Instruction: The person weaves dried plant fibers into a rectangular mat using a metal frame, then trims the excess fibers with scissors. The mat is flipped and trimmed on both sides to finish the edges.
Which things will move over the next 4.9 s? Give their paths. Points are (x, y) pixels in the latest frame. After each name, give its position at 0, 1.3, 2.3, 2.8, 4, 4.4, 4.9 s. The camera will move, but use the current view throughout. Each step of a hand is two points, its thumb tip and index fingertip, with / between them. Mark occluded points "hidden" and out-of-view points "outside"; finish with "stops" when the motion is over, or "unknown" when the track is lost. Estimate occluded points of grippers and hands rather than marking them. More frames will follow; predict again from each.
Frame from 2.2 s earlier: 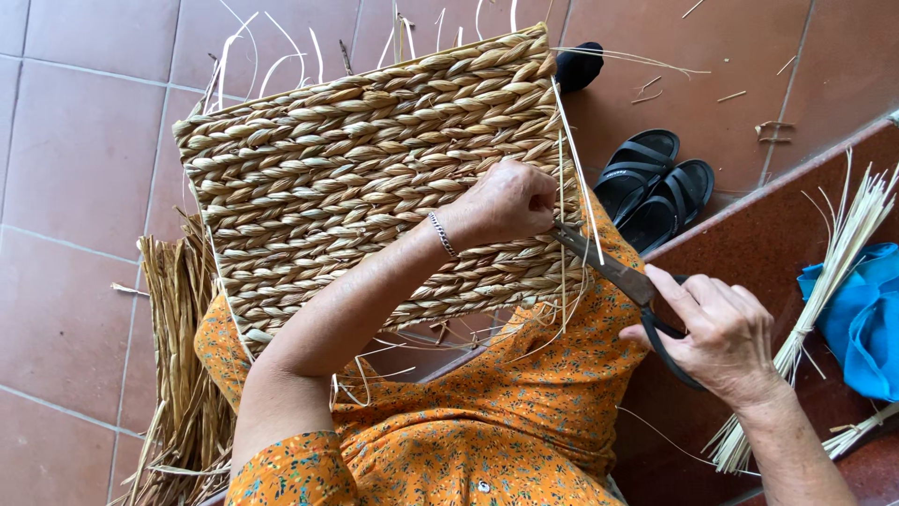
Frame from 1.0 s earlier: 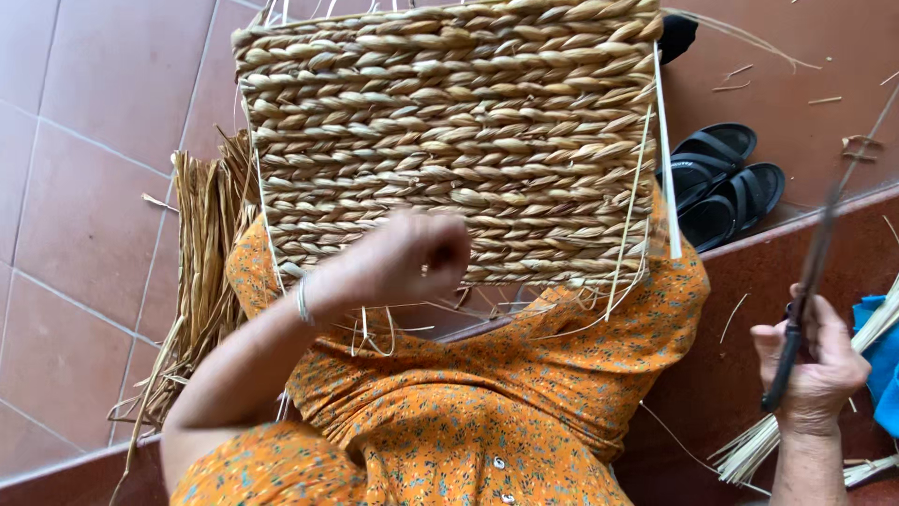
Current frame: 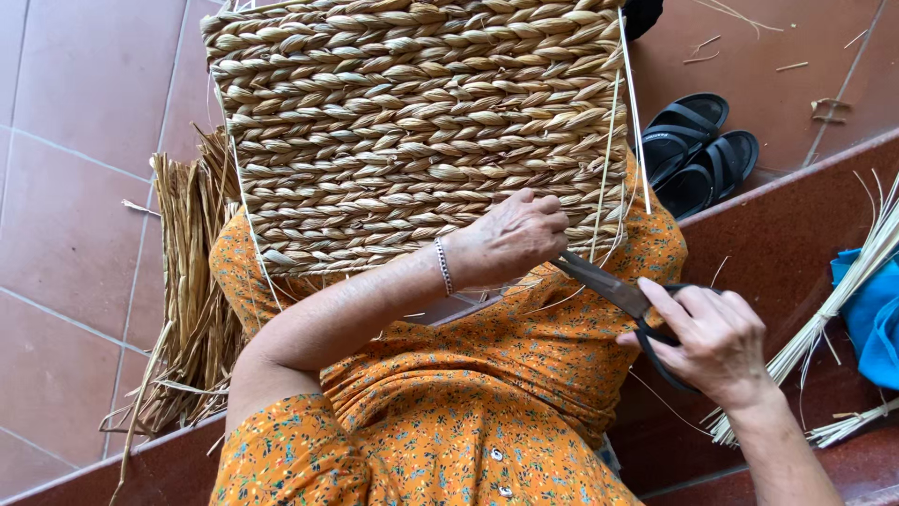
woven fiber mat on a metal frame: (421, 138) (424, 123) (407, 109) (404, 83) (417, 108) outside (371, 44)
black-handled metal scissors: (631, 299) (616, 277) (505, 274) (691, 227) outside outside outside
left hand: (549, 251)/(542, 251) (357, 254)/(355, 243) (409, 272)/(409, 232) (283, 156)/(240, 118) (226, 42)/(242, 74) outside (146, 164)/(115, 120)
right hand: (622, 339)/(645, 280) (596, 311)/(619, 251) (529, 299)/(508, 257) (658, 234)/(671, 177) outside outside outside

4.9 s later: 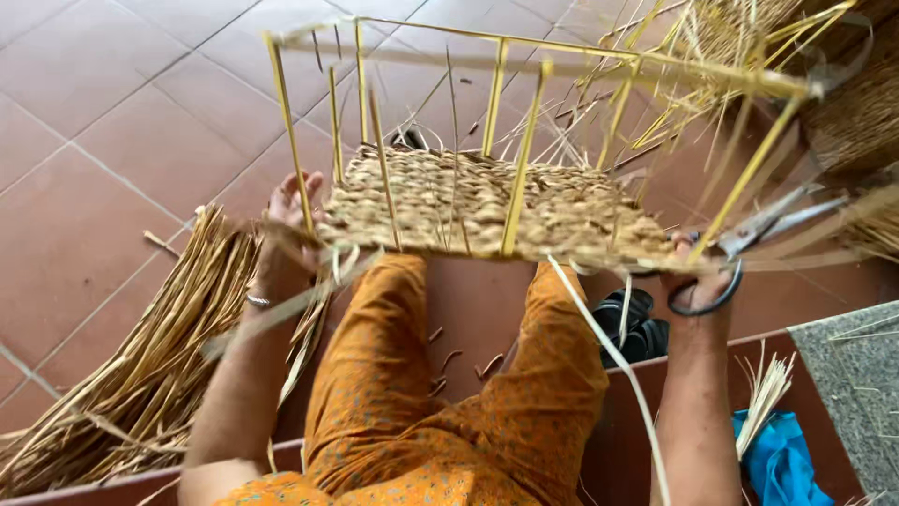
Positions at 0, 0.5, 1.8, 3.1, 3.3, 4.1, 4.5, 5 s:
woven fiber mat on a metal frame: (492, 208) (465, 309) (469, 304) (463, 317) (464, 316) (467, 313) stops
black-handled metal scissors: (733, 246) (651, 358) (677, 482) (636, 482) (618, 435) (568, 433) (561, 436) (574, 434)
left hand: (325, 221)/(324, 191) (330, 333)/(317, 291) (519, 356)/(529, 353) (521, 359)/(515, 359) (518, 363)/(512, 362) (527, 362)/(521, 364) (525, 364)/(520, 365) (513, 334)/(511, 338)
right hand: (710, 256)/(697, 238) (602, 370)/(623, 348) (661, 505)/(667, 459) outside/(633, 485) (627, 451)/(596, 451) (608, 439)/(545, 444) (587, 439)/(536, 444) (597, 442)/(558, 443)

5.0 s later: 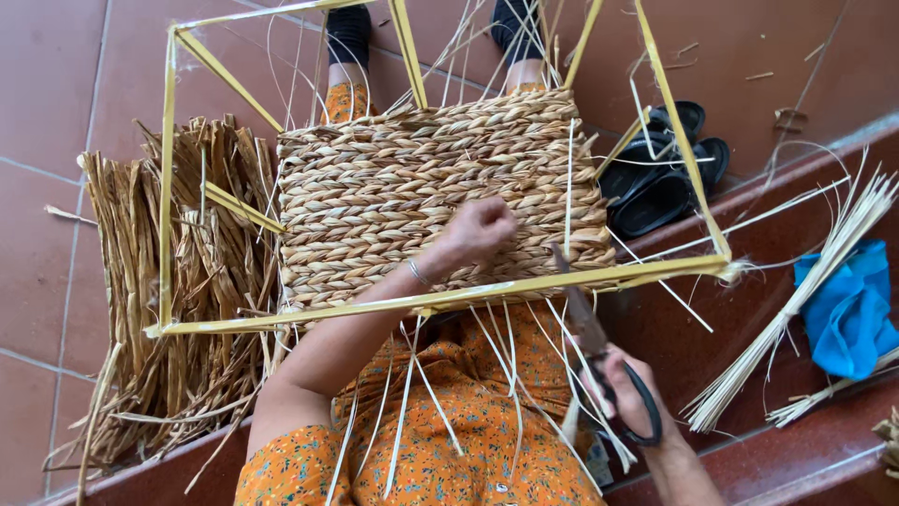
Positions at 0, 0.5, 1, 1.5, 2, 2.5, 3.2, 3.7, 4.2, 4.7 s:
black-handled metal scissors: (591, 337) (575, 252) (559, 238) (556, 233) (551, 237) (577, 246) (585, 225) (586, 222) (588, 247) (605, 290)
left hand: (507, 220)/(507, 226) (519, 157)/(521, 157) (532, 156)/(531, 154) (529, 158)/(526, 153) (527, 160)/(523, 157) (563, 131)/(561, 132) (567, 156)/(594, 136) (589, 144)/(585, 139) (568, 120)/(569, 123) (617, 199)/(607, 199)
right hand: (619, 355)/(574, 340) (610, 254)/(551, 275) (609, 229)/(534, 259) (604, 225)/(532, 251) (590, 235)/(529, 255) (626, 252)/(546, 256) (633, 226)/(554, 236) (629, 224)/(558, 234) (635, 254)/(557, 259) (646, 301)/(570, 299)

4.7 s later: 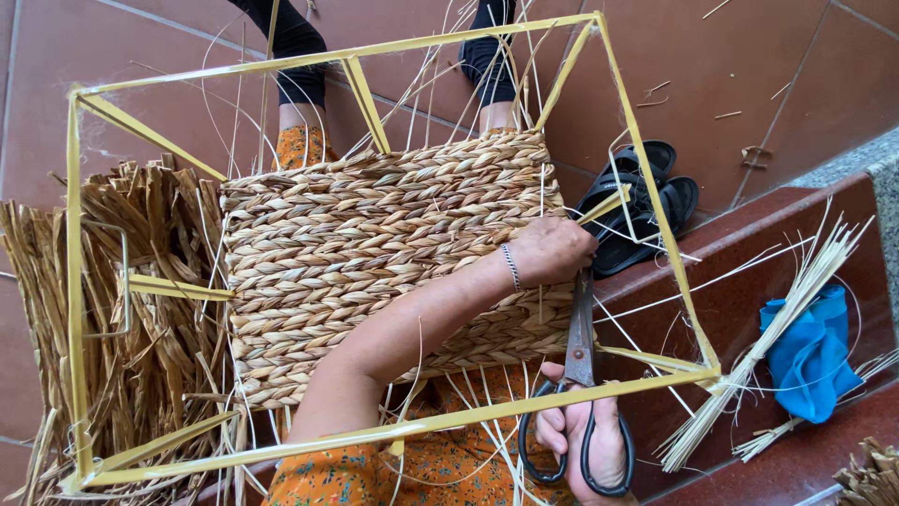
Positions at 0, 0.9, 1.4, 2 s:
black-handled metal scissors: (579, 365) (570, 343) (580, 354) (523, 292)
left hand: (588, 260)/(578, 258) (568, 254)/(561, 249) (495, 185)/(504, 189) (444, 237)/(440, 225)
right hand: (620, 382)/(544, 370) (613, 354)/(536, 354) (597, 380)/(549, 360) (507, 332)/(534, 279)

